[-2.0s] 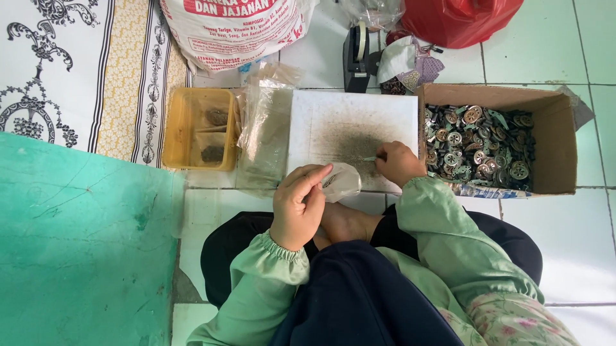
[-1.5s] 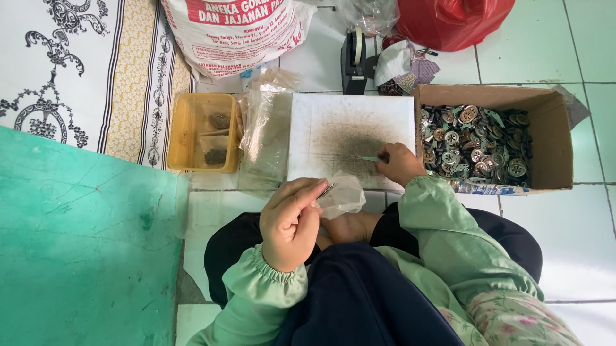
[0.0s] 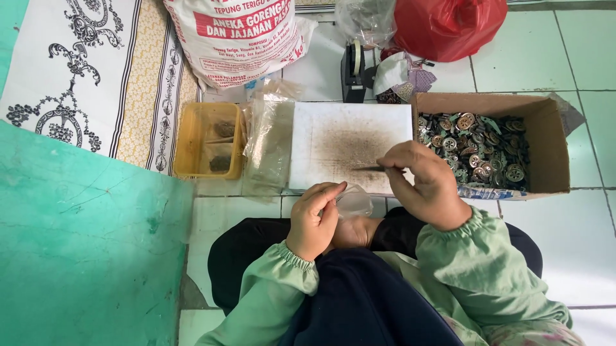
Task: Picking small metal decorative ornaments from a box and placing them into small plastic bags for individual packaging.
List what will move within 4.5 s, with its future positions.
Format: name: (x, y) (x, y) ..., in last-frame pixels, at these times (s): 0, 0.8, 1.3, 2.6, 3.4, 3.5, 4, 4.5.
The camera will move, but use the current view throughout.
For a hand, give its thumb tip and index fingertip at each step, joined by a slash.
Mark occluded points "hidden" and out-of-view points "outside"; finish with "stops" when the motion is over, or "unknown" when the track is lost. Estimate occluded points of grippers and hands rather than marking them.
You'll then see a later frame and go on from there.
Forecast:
small clear plastic bag: (353, 202) (350, 204) (356, 206) (341, 201) (345, 209) (347, 223) (355, 223) (370, 216)
left hand: (330, 199)/(346, 183) (332, 198)/(348, 185) (333, 203)/(350, 186) (317, 202)/(337, 188) (317, 206)/(340, 192) (322, 211)/(345, 197) (341, 240)/(332, 228) (347, 204)/(350, 203)
right hand: (386, 166)/(379, 164) (358, 187)/(356, 183) (398, 153)/(396, 149) (391, 162)/(389, 156) (363, 196)/(347, 185) (369, 201)/(345, 213) (381, 211)/(378, 214) (392, 203)/(393, 198)

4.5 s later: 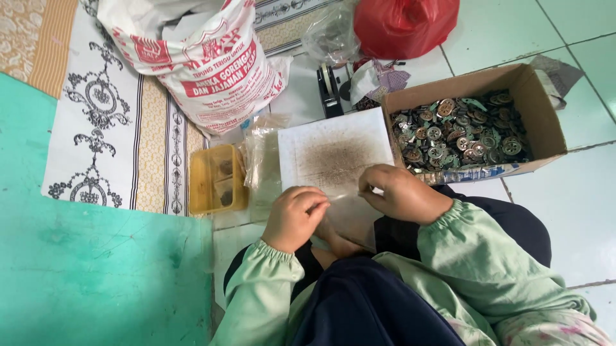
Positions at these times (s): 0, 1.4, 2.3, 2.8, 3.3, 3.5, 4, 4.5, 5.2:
small clear plastic bag: (346, 210) (350, 156) (354, 163) (353, 165) (353, 171) stops
left hand: (325, 203)/(326, 201) (348, 178)/(351, 167) (355, 170)/(350, 146) (353, 179)/(347, 156) (348, 199)/(345, 179) (342, 203)/(343, 187) (334, 218)/(342, 200) (341, 217)/(343, 199) (342, 213)/(342, 201)
right hand: (365, 194)/(364, 189) (365, 182)/(361, 163) (357, 163)/(350, 139) (354, 166)/(351, 142) (368, 195)/(362, 186) (380, 214)/(370, 203) (368, 202)/(365, 199) (366, 206)/(361, 200) (367, 203)/(366, 197)

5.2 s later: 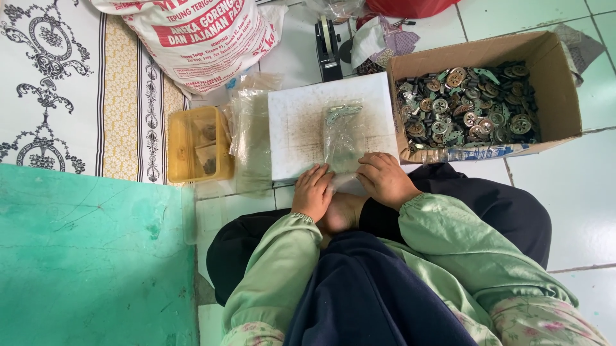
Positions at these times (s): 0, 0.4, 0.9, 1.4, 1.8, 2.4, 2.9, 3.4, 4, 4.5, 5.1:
left hand: (333, 186)/(333, 173) (333, 184)/(334, 173) (333, 185)/(334, 174) (332, 185)/(334, 174) (334, 183)/(334, 175) (333, 183)/(337, 172) (335, 187)/(336, 183) (336, 187)/(336, 187) (341, 187)/(343, 180) (341, 185)/(340, 178) (337, 176)/(336, 172)
right hand: (359, 177)/(359, 170) (357, 182)/(358, 176) (359, 175)/(359, 171) (353, 181)/(355, 172) (336, 183)/(334, 176) (346, 185)/(345, 174) (365, 182)/(369, 179) (377, 183)/(374, 175) (371, 175)/(366, 171) (372, 172)/(368, 169) (369, 169)/(367, 158)

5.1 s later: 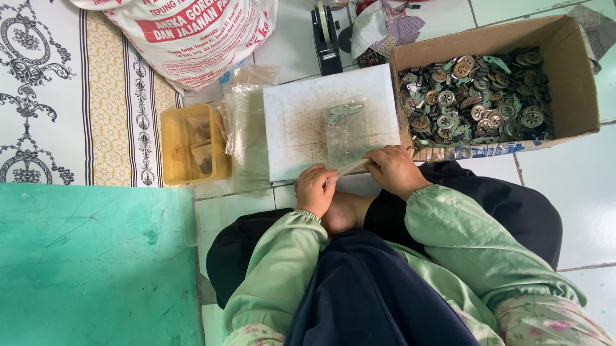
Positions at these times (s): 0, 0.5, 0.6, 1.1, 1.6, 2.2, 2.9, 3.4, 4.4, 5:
left hand: (335, 176)/(334, 173) (335, 172)/(333, 166) (335, 172)/(333, 162) (338, 176)/(328, 154) (339, 176)/(328, 152) (339, 176)/(330, 154) (346, 179)/(346, 162) stops
right hand: (370, 167)/(367, 157) (370, 165)/(366, 152) (370, 164)/(367, 150) (370, 163)/(367, 145) (369, 163)/(366, 145) (367, 166)/(367, 150) (366, 167)/(365, 140) (361, 171)/(363, 157) stops

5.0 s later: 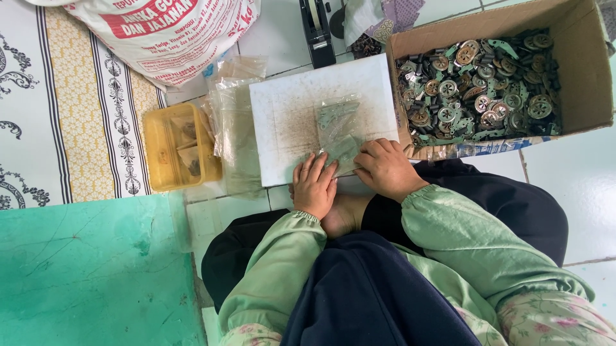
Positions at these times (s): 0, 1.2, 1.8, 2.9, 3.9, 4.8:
small clear plastic bag: (340, 133) (343, 143) stops
left hand: (336, 177)/(338, 162) (334, 182)/(338, 172) (330, 183)/(336, 170) (336, 183)/(335, 184) (337, 184)/(338, 181) (342, 182)/(340, 178)
right hand: (357, 171)/(361, 160) (355, 172)/(358, 170) (358, 172)/(361, 161) (361, 168)/(363, 162) (364, 166)/(363, 165) (365, 183)/(369, 169)

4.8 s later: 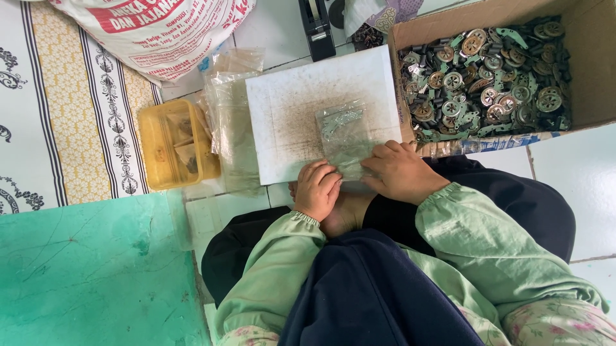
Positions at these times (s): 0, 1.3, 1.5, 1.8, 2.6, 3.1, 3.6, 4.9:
left hand: (343, 179)/(340, 175) (338, 181)/(336, 169) (338, 180)/(336, 175) (338, 175)/(337, 165) (334, 173)/(331, 155) (343, 175)/(345, 157) (340, 172)/(344, 160) (334, 172)/(336, 166)
right hand: (366, 181)/(370, 166) (366, 169)/(372, 170) (368, 168)/(369, 166) (367, 164)/(363, 159) (363, 158)/(363, 141) (363, 156)/(369, 149) (354, 165)/(365, 153) (355, 164)/(364, 166)

